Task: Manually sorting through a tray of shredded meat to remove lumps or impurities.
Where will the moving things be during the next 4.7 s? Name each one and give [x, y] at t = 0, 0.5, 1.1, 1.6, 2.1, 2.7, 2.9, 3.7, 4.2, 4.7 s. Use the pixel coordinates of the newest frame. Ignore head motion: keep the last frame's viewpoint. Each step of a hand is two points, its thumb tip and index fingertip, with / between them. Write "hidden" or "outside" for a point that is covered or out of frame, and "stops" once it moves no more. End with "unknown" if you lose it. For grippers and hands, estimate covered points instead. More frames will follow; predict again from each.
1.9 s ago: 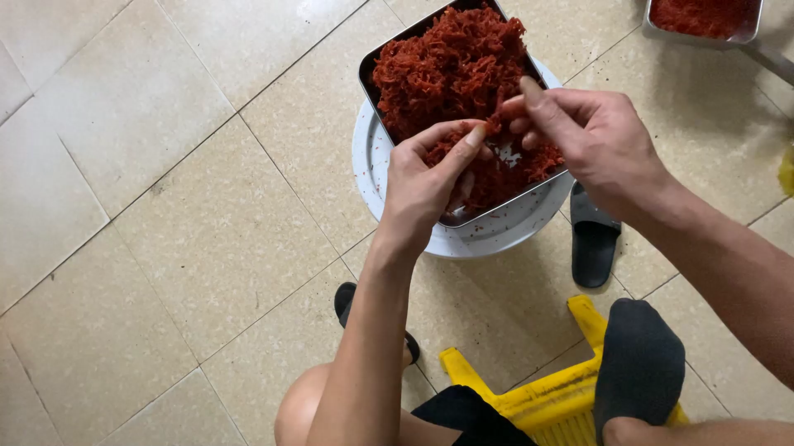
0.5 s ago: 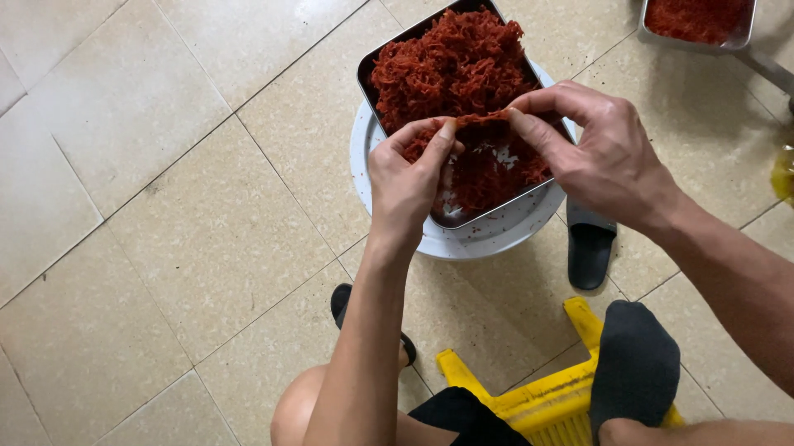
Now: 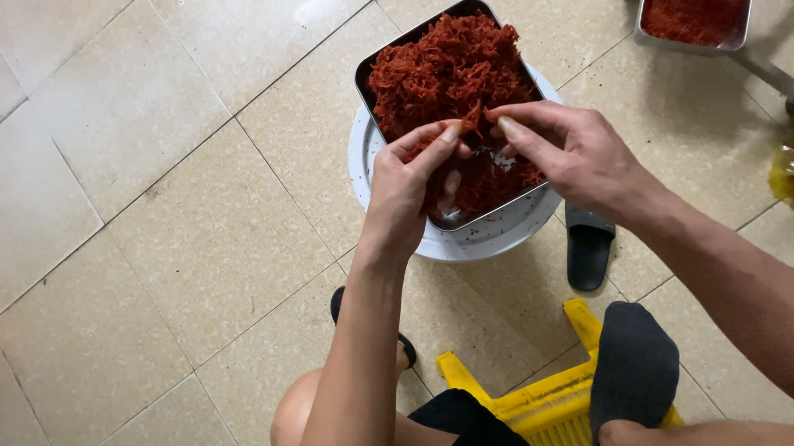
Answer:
handful of red shredded meat: [474, 121] [465, 123] [483, 126] [483, 125] [488, 127] [483, 135] stops
left hand: [450, 130]/[462, 128] [446, 132]/[455, 128] [463, 137]/[477, 132] [458, 133]/[475, 129] [462, 140]/[480, 136] [478, 149]/[479, 143] [476, 149]/[478, 143] [473, 148]/[477, 133] [479, 147]/[481, 140] [480, 150]/[484, 142]
right hand: [511, 135]/[497, 115] [527, 116]/[515, 117] [511, 126]/[499, 112] [510, 142]/[503, 142] [513, 123]/[498, 115] [501, 148]/[496, 138] [501, 145]/[496, 135] [503, 147]/[501, 137] [503, 147]/[499, 139] [502, 152]/[498, 144]

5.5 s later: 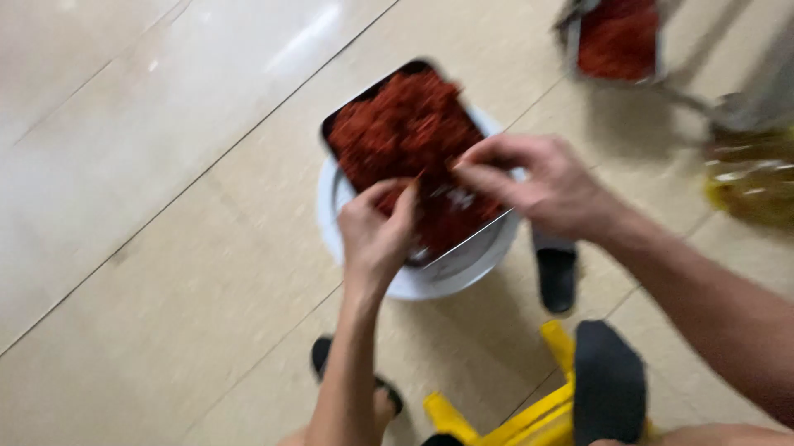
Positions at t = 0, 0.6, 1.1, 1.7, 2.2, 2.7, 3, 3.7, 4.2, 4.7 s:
handful of red shredded meat: [422, 181] hidden hidden hidden [611, 54] [495, 121] [464, 138] [471, 145] [470, 156] [453, 189]

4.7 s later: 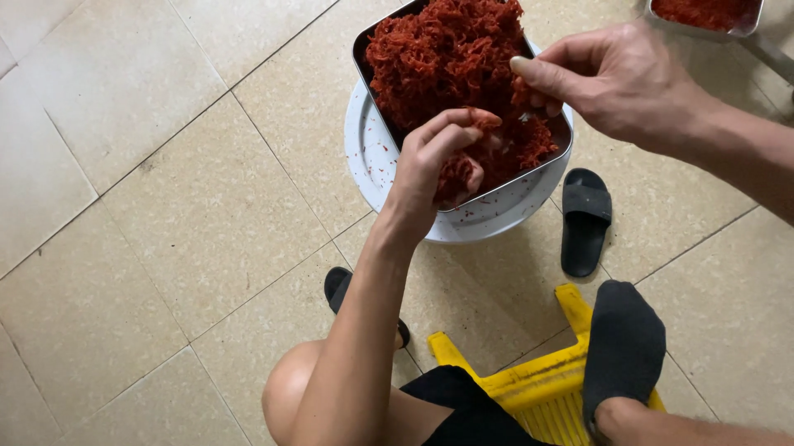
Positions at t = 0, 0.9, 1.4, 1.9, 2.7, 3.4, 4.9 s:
handful of red shredded meat: [459, 167] [492, 113] [483, 116] [487, 108] [481, 106] [469, 109] [480, 105]
left hand: [489, 131]/[496, 119] [484, 124]/[488, 118] [483, 123]/[483, 113] [480, 122]/[481, 118] [471, 120]/[481, 118] [462, 115]/[467, 116] [469, 113]/[474, 105]
right hand: [527, 76]/[527, 84] [503, 99]/[503, 99] [497, 108]/[498, 100] [500, 103]/[497, 100] [501, 110]/[488, 101] [505, 116]/[505, 100] [501, 102]/[485, 113]

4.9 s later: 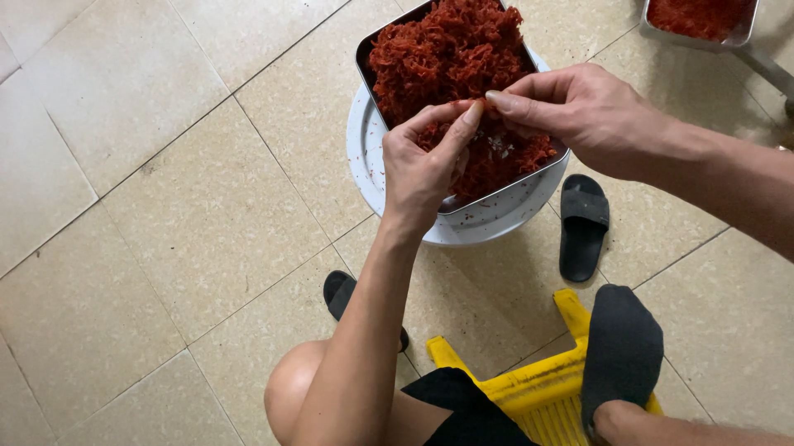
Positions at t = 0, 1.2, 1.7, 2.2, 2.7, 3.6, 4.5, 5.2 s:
handful of red shredded meat: [484, 107] [470, 106] [482, 103] [481, 102] [488, 102] [480, 98] [475, 96] [485, 128]
left hand: [473, 114]/[478, 107] [460, 107]/[461, 103] [475, 112]/[477, 103] [478, 111]/[481, 104] [475, 111]/[479, 104] [462, 105]/[469, 97] [461, 106]/[469, 100] [487, 131]/[484, 137]
right hand: [505, 104]/[488, 114] [515, 87]/[506, 97] [501, 104]/[496, 104] [502, 101]/[499, 99] [506, 95]/[499, 97] [508, 97]/[501, 89] [506, 90]/[499, 91] [519, 105]/[495, 83]

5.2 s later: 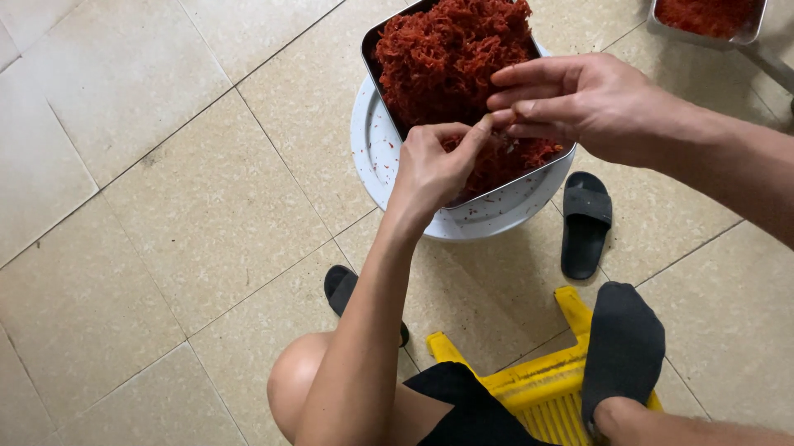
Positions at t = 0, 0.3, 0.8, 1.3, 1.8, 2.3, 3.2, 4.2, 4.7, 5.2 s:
handful of red shredded meat: [489, 126] [491, 124] [484, 113] [484, 109] [483, 115] [487, 117] [478, 139] [454, 149] [442, 154] [434, 150]
left hand: [491, 129]/[487, 136] [499, 130]/[498, 127] [493, 122]/[496, 119] [491, 118]/[493, 114] [486, 125]/[494, 119] [492, 127]/[497, 119] [469, 138]/[464, 146] [464, 135]/[454, 142] [436, 115]/[459, 135] [446, 110]/[459, 111]
right hand: [524, 104]/[499, 81] [513, 104]/[489, 55] [511, 100]/[490, 49] [503, 101]/[499, 109] [502, 112]/[500, 120] [502, 116]/[496, 118] [493, 131]/[498, 126] unknown

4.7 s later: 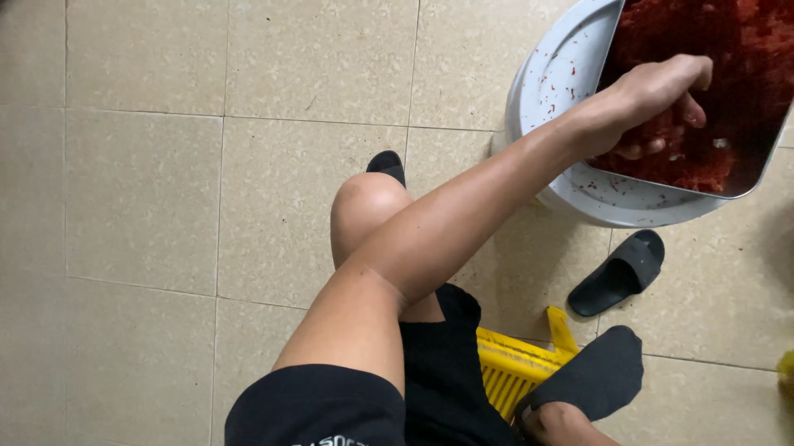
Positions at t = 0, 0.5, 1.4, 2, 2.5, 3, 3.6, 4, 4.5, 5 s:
handful of red shredded meat: [658, 128] [661, 117] [778, 91] [792, 110] [790, 107] [789, 101] [785, 112] [793, 110] [793, 110] [788, 99]
left hand: [703, 82]/[694, 121] [737, 81]/[727, 96] [786, 57]/[769, 98] outside/[772, 131] outside/[758, 131] [792, 71]/[742, 122] [782, 60]/[779, 97] [779, 99]/[770, 100] [790, 95]/[778, 98] outside/[776, 85]
right hand: [530, 421]/[530, 427] [547, 415]/[546, 417] outside outside outside outside outside outside outside outside

